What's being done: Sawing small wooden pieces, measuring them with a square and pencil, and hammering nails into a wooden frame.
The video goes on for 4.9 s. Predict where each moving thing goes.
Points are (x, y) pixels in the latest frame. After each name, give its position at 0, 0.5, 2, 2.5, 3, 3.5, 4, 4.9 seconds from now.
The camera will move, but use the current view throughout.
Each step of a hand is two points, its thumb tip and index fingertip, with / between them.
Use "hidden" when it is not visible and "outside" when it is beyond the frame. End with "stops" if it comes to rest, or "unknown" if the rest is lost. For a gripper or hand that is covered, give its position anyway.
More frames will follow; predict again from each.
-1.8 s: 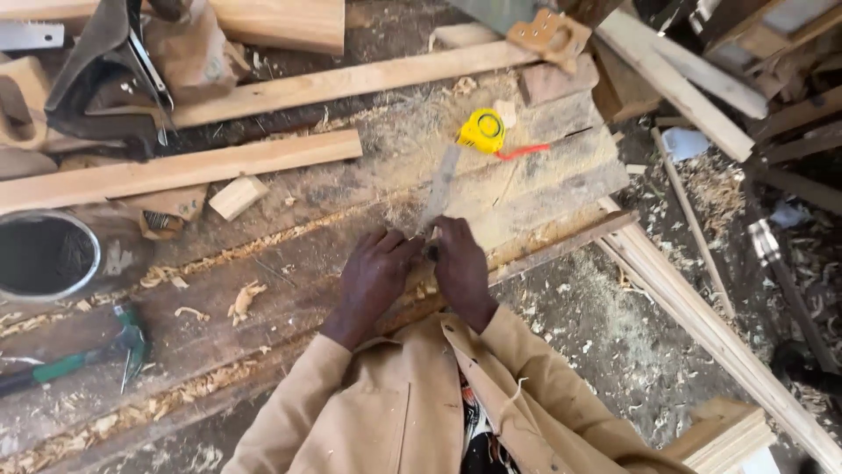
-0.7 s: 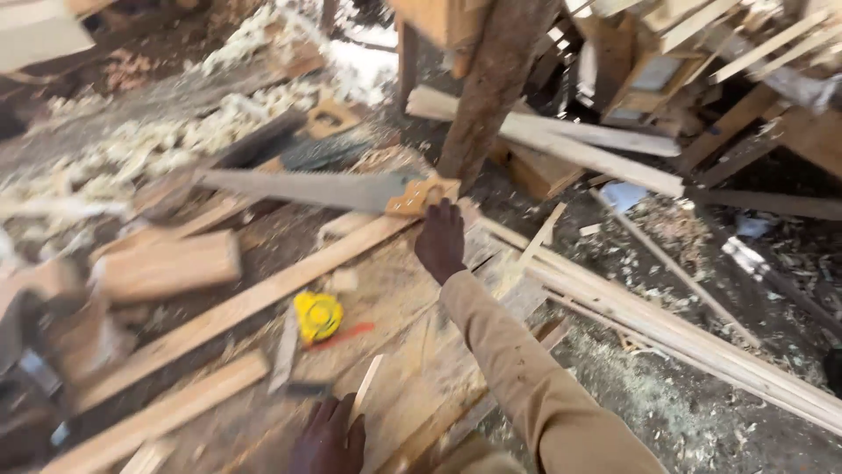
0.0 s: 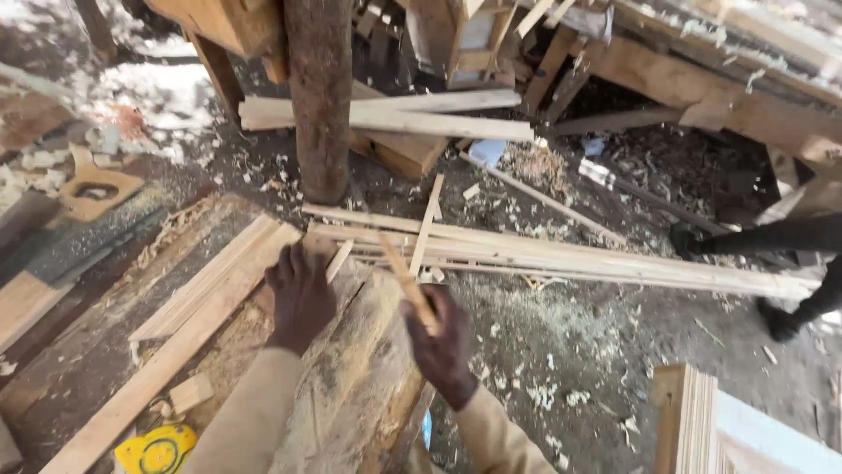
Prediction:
hand saw with wooden handle: (388, 248) (318, 279) (296, 371) (212, 379) (246, 357) (127, 405) (142, 407) (143, 472)
left hand: (325, 287)/(318, 266) (323, 292)/(326, 246) (328, 283)/(336, 252) (315, 287)/(335, 248) (329, 286)/(303, 247) (324, 283)/(303, 244) (319, 296)/(306, 258) (330, 287)/(309, 248)
right hand: (406, 304)/(412, 294) (407, 378)/(415, 356) (400, 387)/(397, 369) (380, 326)/(374, 314) (366, 381)/(371, 361) (350, 317)/(356, 292) (339, 282)/(339, 284) (351, 315)/(355, 290)

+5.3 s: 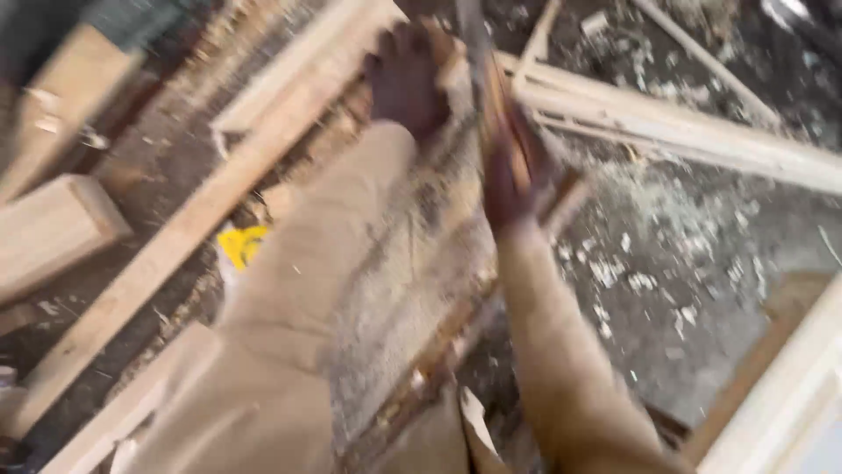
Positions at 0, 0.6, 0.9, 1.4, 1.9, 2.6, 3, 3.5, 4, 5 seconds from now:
hand saw with wooden handle: (479, 59) outside (506, 211) (502, 175) (494, 105) (487, 209) (472, 85) (461, 23) (434, 280) outside
small flat wooden piece: (451, 68) (445, 57) (448, 58) (455, 43) (448, 51) (444, 58) (444, 57) (445, 61) (425, 269) (416, 309)
left hand: (438, 98)/(418, 30) (434, 92)/(412, 15) (442, 85)/(413, 22) (440, 74)/(425, 14) (436, 83)/(411, 10) (443, 82)/(410, 28) (438, 89)/(415, 25) (434, 87)/(411, 24) (421, 309)/(406, 295) (392, 359)/(391, 311)
right hand: (504, 134)/(512, 107) (501, 80)/(483, 78) (545, 379)/(545, 341) (528, 325)/(536, 292) (505, 223)/(518, 192) (521, 367)/(520, 335) (494, 174)/(497, 141) (488, 109)/(490, 68) (481, 448)/(481, 401) outside

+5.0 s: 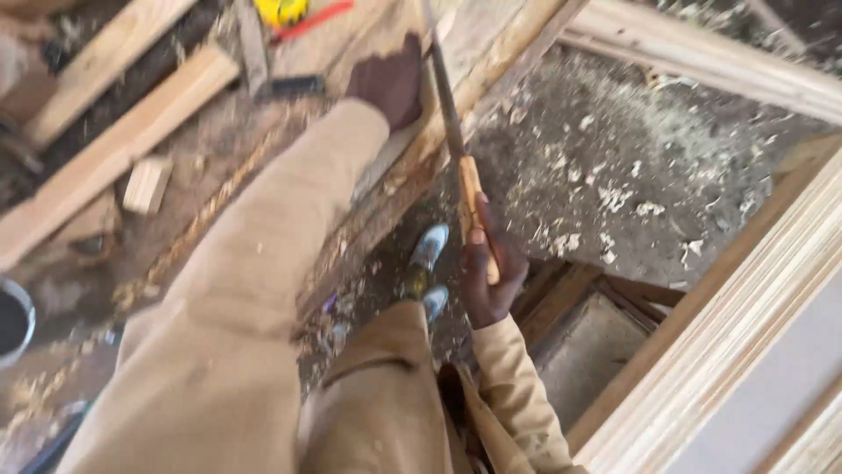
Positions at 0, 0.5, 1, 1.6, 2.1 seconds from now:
hand saw with wooden handle: (451, 118) (454, 162) (469, 217) (495, 85) (47, 12)
small flat wooden piece: (434, 39) (430, 53) (434, 58) (338, 191) (163, 282)
left hand: (408, 104)/(410, 46) (412, 97)/(413, 56) (423, 90)/(416, 60) (350, 183)/(351, 147) (147, 253)/(178, 246)
right hand: (480, 253)/(478, 220) (484, 297)/(489, 267) (497, 360)/(501, 333) (484, 263)/(497, 226) (176, 170)/(159, 139)

